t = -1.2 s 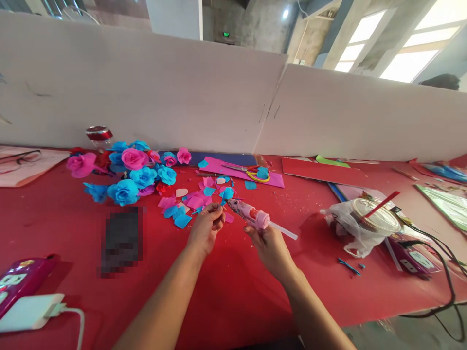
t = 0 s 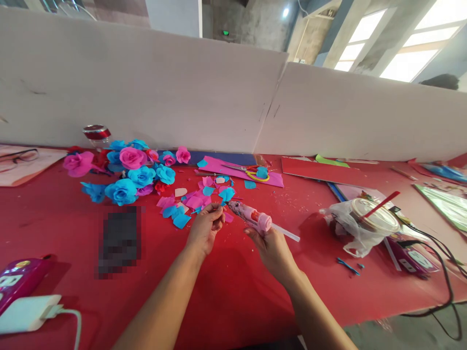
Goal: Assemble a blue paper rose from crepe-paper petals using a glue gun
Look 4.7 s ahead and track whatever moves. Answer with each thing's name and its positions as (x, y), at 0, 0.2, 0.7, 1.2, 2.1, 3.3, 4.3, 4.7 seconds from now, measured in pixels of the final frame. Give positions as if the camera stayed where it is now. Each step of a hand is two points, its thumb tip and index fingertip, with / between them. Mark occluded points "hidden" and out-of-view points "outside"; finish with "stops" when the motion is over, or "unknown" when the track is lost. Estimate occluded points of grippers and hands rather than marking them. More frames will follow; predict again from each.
blue paper rose: (227, 195) (226, 196) (225, 191) (226, 194) (220, 191) (217, 201) (229, 189) (220, 194)
pink glue gun: (253, 217) (273, 213) (285, 219) stops
left hand: (226, 208)/(221, 210) (225, 208)/(220, 210) (219, 203)/(218, 205) (220, 203)/(220, 206) (222, 206)/(218, 205) (222, 210)/(218, 202) (209, 200)/(212, 203) (208, 198)/(212, 207)
right hand: (246, 227)/(243, 220) (262, 222)/(260, 219) (250, 216)/(255, 195) (229, 200)/(241, 184) (228, 203)/(223, 200) (219, 208)/(213, 204) (227, 202)/(228, 201) (218, 207)/(219, 208)

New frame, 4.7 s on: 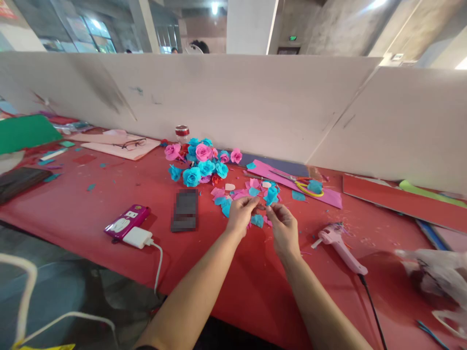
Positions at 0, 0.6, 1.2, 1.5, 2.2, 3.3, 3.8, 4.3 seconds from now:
blue paper rose: (271, 195) (274, 195) (273, 198) (266, 202) (231, 174) (226, 184) (240, 190) (239, 190)
blue crepe-paper petal: hidden hidden hidden hidden hidden (252, 205) (267, 206) (274, 202)
left hand: (260, 196)/(261, 205) (260, 201)/(258, 205) (270, 206)/(270, 199) (270, 208)/(270, 200) (238, 186)/(242, 190) (248, 194)/(245, 194) (263, 206)/(262, 205) (259, 207)/(255, 207)
right hand: (268, 207)/(268, 208) (269, 206)/(269, 208) (267, 209)/(265, 206) (269, 208)/(265, 205) (293, 206)/(290, 202) (253, 206)/(257, 205) (268, 208)/(269, 206) (273, 205)/(273, 211)

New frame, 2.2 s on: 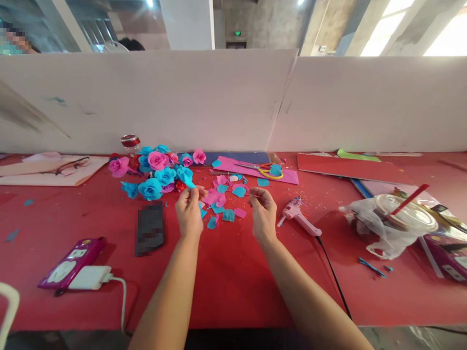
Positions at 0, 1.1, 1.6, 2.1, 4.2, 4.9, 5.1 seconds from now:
blue paper rose: (186, 178) (187, 188) (202, 192) (202, 192) (236, 196) (241, 209) (241, 209)
pink glue gun: (298, 216) (298, 216) (298, 216) (298, 216) hidden (302, 229) (278, 241)
blue crepe-paper petal: hidden (218, 203) (231, 200) (237, 195) (250, 226) (250, 232) (248, 231)
left hand: (196, 188)/(202, 191) (211, 194)/(210, 193) (227, 201)/(227, 200) (225, 203)/(222, 204) (249, 223)/(247, 222) (248, 227)/(245, 227) (249, 227)/(246, 229)
right hand: (252, 194)/(250, 191) (218, 204)/(223, 202) (231, 202)/(233, 199) (237, 198)/(238, 203) unknown

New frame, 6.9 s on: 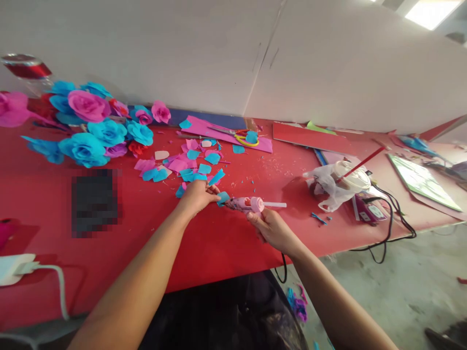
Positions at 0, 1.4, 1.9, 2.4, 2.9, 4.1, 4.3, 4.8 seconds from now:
blue paper rose: (217, 178) (220, 181) (220, 181) (220, 180) (220, 180) (197, 151) (191, 144) (200, 150)
pink glue gun: (247, 205) (256, 198) (250, 202) (254, 200) (265, 198) (278, 184) stops
blue crepe-paper petal: (223, 198) (223, 198) (223, 199) (222, 198) (223, 199) (215, 152) (217, 154) (220, 156)
right hand: (246, 213)/(258, 228) (256, 205)/(268, 225) (249, 211)/(259, 229) (252, 209)/(262, 228) (260, 204)/(265, 207) (228, 155)/(224, 157) stops

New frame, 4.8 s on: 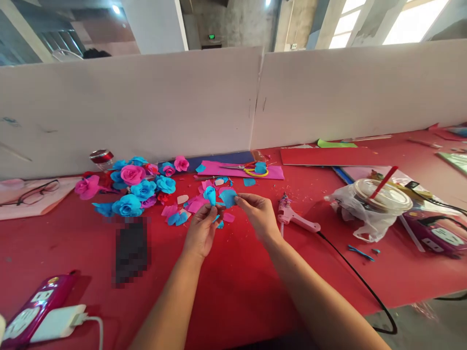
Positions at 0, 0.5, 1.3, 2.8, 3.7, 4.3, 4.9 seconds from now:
blue paper rose: (210, 195) (217, 201) (224, 202) (225, 203) (220, 200) (224, 201) (225, 201)
blue crepe-paper petal: (228, 198) (229, 200) (230, 201) (226, 209) (223, 208) (228, 206) (230, 203)
left hand: (217, 207)/(216, 209) (226, 210)/(222, 213) (226, 210)/(226, 211) (224, 212)/(225, 206) (222, 209)/(220, 207) (223, 209)/(223, 207) (225, 211)/(224, 207)
right hand: (236, 198)/(232, 196) (236, 202)/(230, 202) (233, 200)/(228, 205) (227, 208)/(227, 208) (232, 205)/(227, 207) (233, 200)/(229, 204) (234, 200)/(228, 201)

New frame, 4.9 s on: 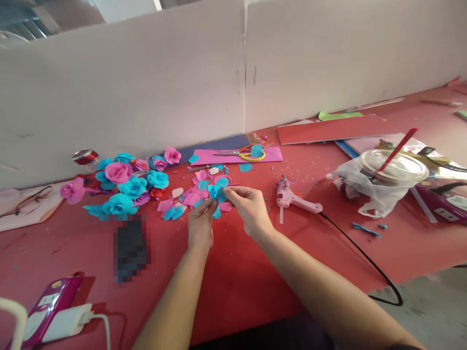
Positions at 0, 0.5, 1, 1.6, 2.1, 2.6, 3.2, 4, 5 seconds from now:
blue paper rose: (217, 191) (216, 192) (208, 191) (209, 189) (204, 190) (208, 195) (209, 200) (215, 197) (215, 189)
left hand: (218, 202)/(217, 197) (219, 203)/(218, 197) (216, 202)/(216, 199) (216, 202)/(216, 197) (213, 202)/(216, 202) (212, 203)/(218, 206) (214, 206)/(219, 210) (214, 204)/(220, 203) (213, 200)/(217, 200)
right hand: (225, 189)/(219, 191) (226, 195)/(218, 193) (214, 203)/(212, 195) (215, 198)/(215, 198) (212, 203)/(209, 201) (210, 207)/(212, 200) (209, 211)/(204, 204) (209, 210)/(206, 205) (223, 189)/(220, 195)

